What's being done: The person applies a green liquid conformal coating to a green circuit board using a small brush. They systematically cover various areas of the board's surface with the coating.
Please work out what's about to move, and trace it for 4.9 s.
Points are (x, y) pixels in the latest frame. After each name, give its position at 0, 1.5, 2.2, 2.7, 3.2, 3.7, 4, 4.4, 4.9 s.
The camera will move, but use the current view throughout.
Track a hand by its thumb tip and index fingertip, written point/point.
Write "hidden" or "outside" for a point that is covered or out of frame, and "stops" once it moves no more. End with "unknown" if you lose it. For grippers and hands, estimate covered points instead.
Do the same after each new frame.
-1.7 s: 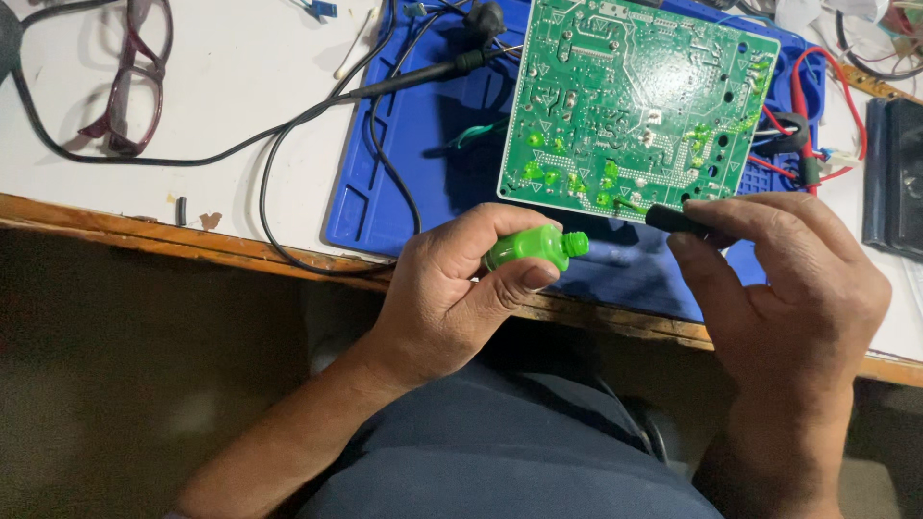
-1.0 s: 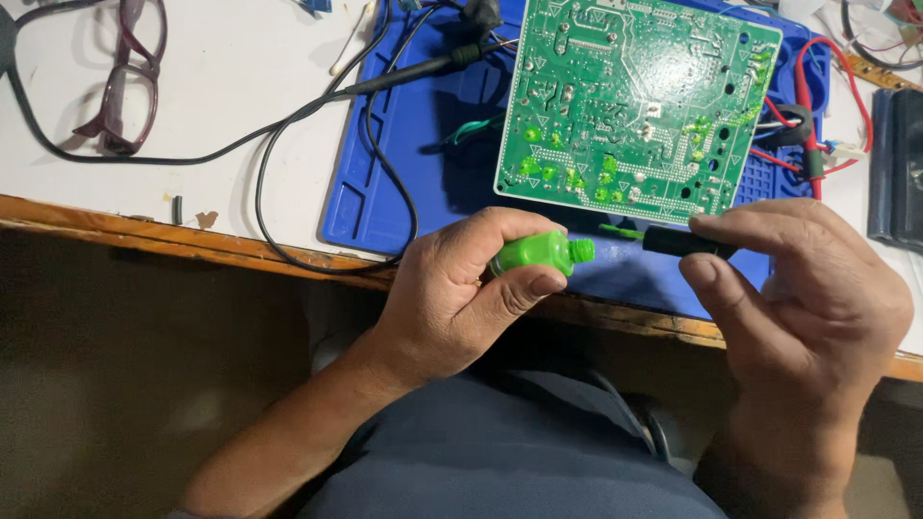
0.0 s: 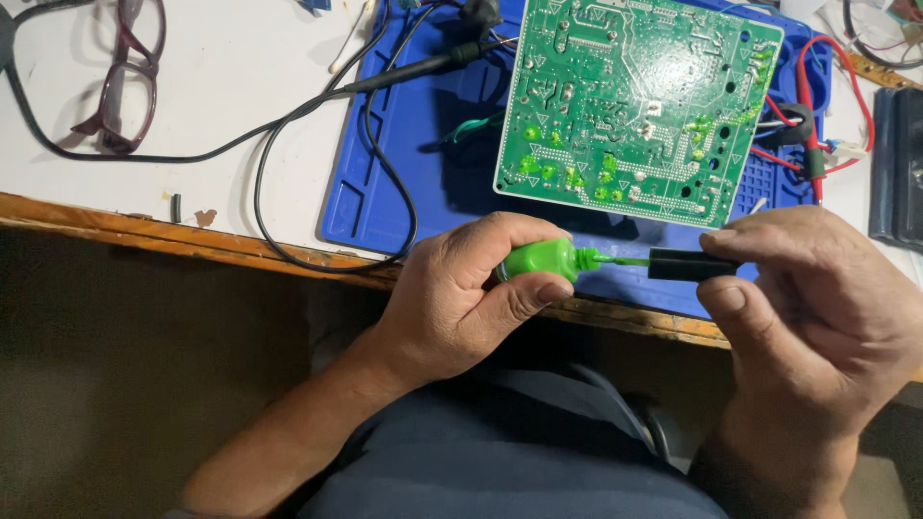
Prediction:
small green coating bottle: (544, 261) (547, 262) (577, 292) (650, 369) (646, 392) (645, 407) (647, 404) (635, 375) (620, 356)
black cap with brush: (684, 265) (622, 260) (638, 296) (689, 357) (694, 387) (700, 404) (693, 394) (697, 382) (679, 358)
left hand: (559, 290)/(558, 241) (567, 292)/(561, 241) (598, 326)/(587, 267) (678, 408)/(660, 338) (672, 426)/(655, 362) (676, 441)/(654, 377) (677, 443)/(660, 373) (664, 402)/(639, 369) (648, 385)/(628, 333)
right hand: (712, 281)/(724, 234) (626, 266)/(634, 238) (643, 315)/(643, 280) (712, 377)/(690, 334) (719, 408)/(691, 388) (713, 430)/(676, 381) (706, 415)/(676, 386) (705, 398)/(682, 358) (698, 369)/(682, 345)

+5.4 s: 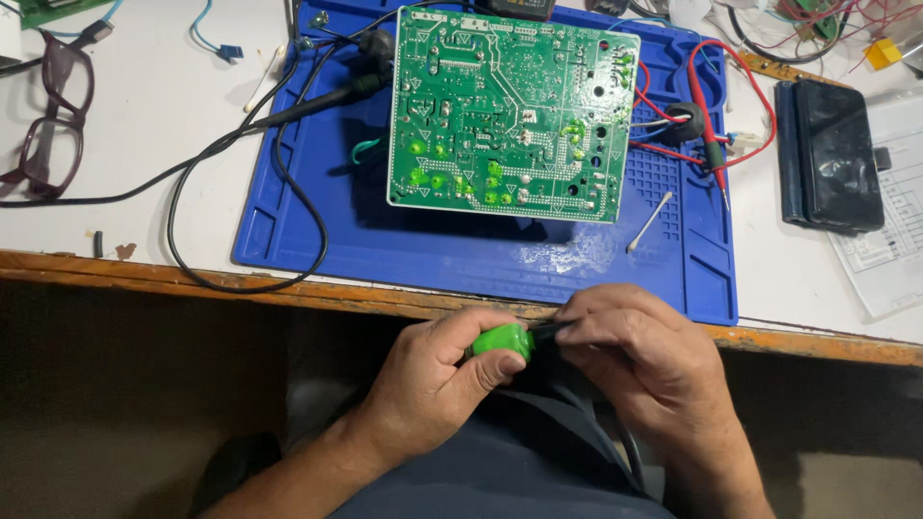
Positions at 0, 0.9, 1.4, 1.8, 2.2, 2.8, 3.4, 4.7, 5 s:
small green coating bottle: (502, 342) (543, 260) (535, 260) stops
black cap with brush: (548, 333) (640, 247) (654, 193) (650, 194) (652, 191) (655, 201) (655, 193) (645, 209) (645, 210)
left hand: (517, 361)/(515, 325) (564, 282)/(555, 246) (557, 278)/(554, 245) stops
right hand: (567, 347)/(565, 345) (651, 255)/(655, 226) (656, 196)/(680, 183) (651, 197)/(675, 185) (652, 193)/(673, 184) (653, 201)/(679, 194) (653, 194)/(679, 187) (643, 209)/(669, 202) (641, 211)/(668, 203)

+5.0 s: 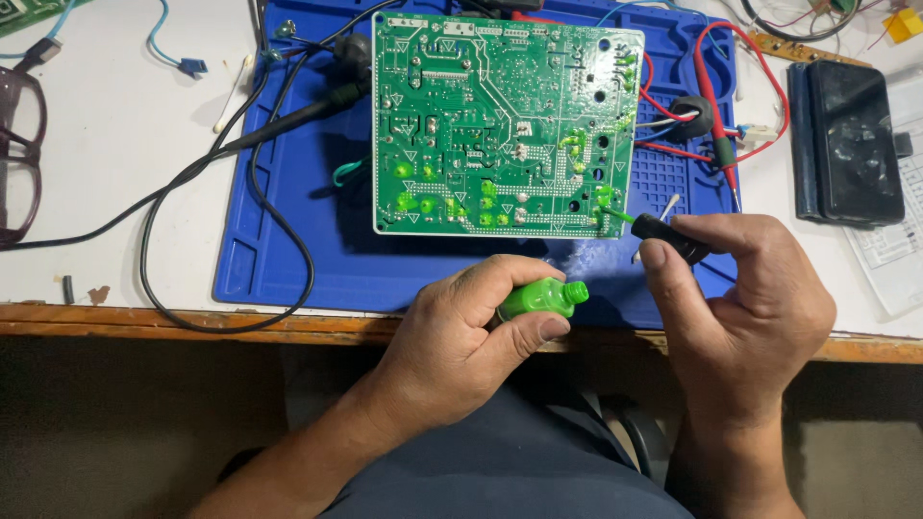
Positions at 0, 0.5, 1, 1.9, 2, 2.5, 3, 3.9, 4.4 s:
black cap with brush: (660, 234) (644, 240) (653, 241) (653, 246) (644, 247) (649, 242) (650, 243) (666, 237) (657, 242)
right hand: (656, 235)/(686, 226) (635, 243)/(663, 233) (650, 242)/(673, 235) (646, 248)/(670, 238) (634, 253)/(659, 239) (642, 245)/(666, 234) (645, 246)/(667, 233) (659, 239)/(684, 229) (647, 247)/(669, 230)

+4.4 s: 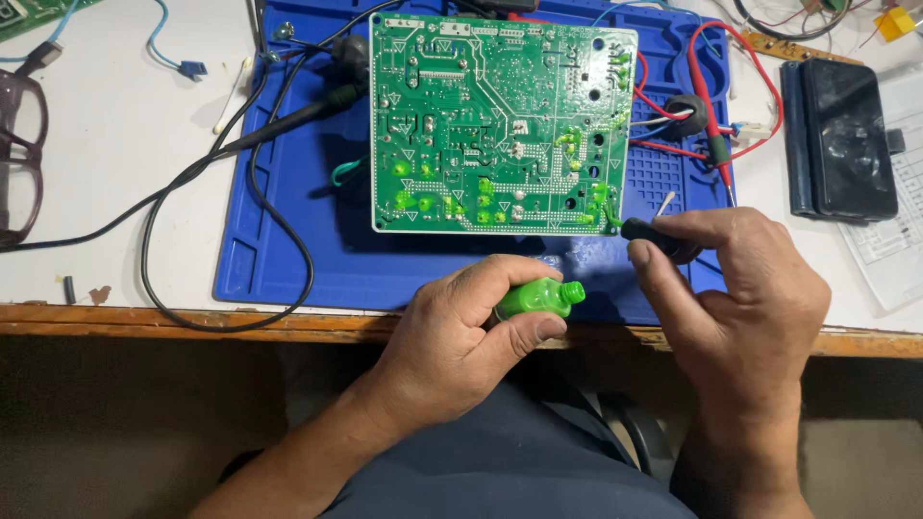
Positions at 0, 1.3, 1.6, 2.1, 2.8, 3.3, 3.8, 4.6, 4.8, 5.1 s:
small green coating bottle: (535, 298) (535, 300) (535, 301) (534, 302) (534, 303) (534, 301) (536, 305) (530, 312) (509, 303) (442, 320)
black cap with brush: (650, 236) (649, 258) (657, 238) (647, 246) (658, 236) (659, 252) (680, 295) (599, 304) (586, 298) (514, 325)
left hand: (557, 321)/(554, 275) (558, 326)/(552, 280) (556, 326)/(554, 277) (557, 327)/(556, 280) (557, 327)/(554, 281) (558, 327)/(556, 279) (557, 330)/(551, 284) (558, 339)/(548, 281) (532, 336)/(532, 270) (456, 346)/(480, 284)
right hand: (641, 241)/(662, 224) (642, 257)/(660, 247) (649, 240)/(670, 225) (641, 248)/(661, 233) (649, 239)/(670, 224) (650, 250)/(668, 243) (691, 305)/(713, 269) (600, 308)/(619, 293) (649, 309)/(610, 254) outside

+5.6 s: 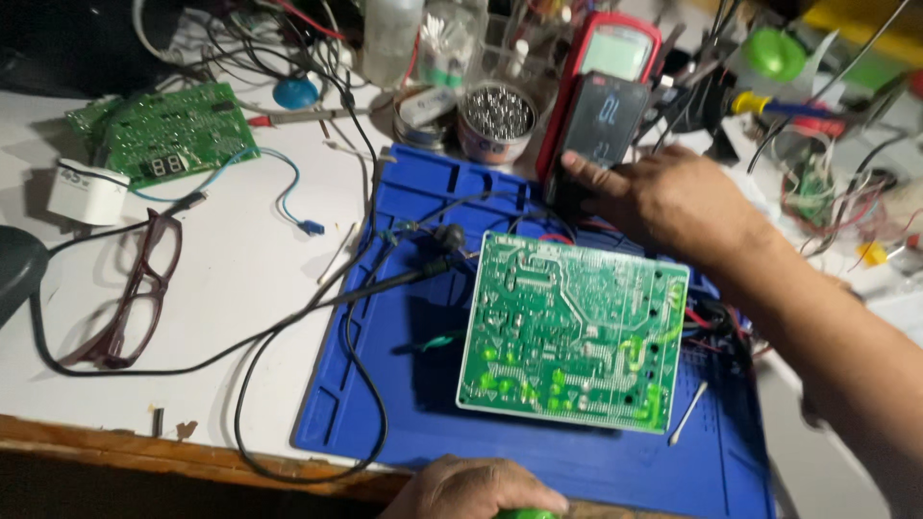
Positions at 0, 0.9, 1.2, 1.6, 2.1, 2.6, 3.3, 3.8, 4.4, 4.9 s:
small green coating bottle: outside outside outside (517, 515) (519, 505) (541, 492) (537, 482) (534, 476) (531, 474) (539, 491)
black cap with brush: outside outside outside outside (580, 509) (605, 495) (603, 475) (618, 466) (695, 335) (693, 264)
right hand: (593, 210)/(569, 152) (585, 216)/(569, 153) (585, 215)/(568, 154) (587, 217)/(568, 154) (736, 263)/(735, 229) outside/(610, 476) (614, 499)/(596, 453) (632, 486)/(618, 451) (724, 346)/(707, 317) (696, 264)/(703, 257)

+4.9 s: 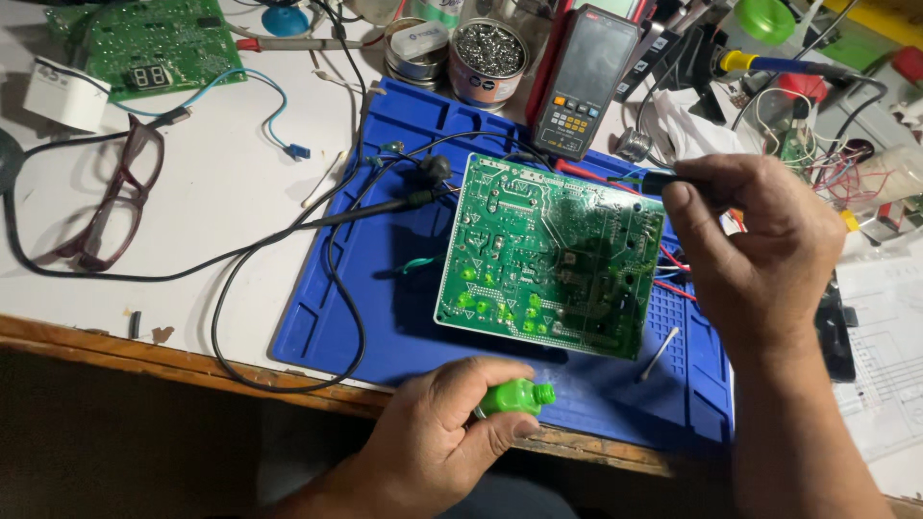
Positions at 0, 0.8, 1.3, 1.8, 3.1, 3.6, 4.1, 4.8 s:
small green coating bottle: (512, 398) (514, 404) (518, 407) (516, 407) (513, 419) stops
black cap with brush: (669, 185) (647, 202) (641, 208) (641, 218) (511, 222) (516, 221) (507, 220) (542, 239)
left hand: (532, 425)/(528, 371) (532, 432)/(531, 378) (535, 435)/(533, 380) (534, 436)/(532, 385) (526, 450)/(529, 395) stops
right hand: (672, 182)/(680, 179) (649, 205)/(660, 191) (654, 209)/(659, 196) (670, 195)/(656, 216) (517, 219)/(520, 213) (521, 218)/(529, 212) (514, 222)/(524, 208) (551, 241)/(553, 223)

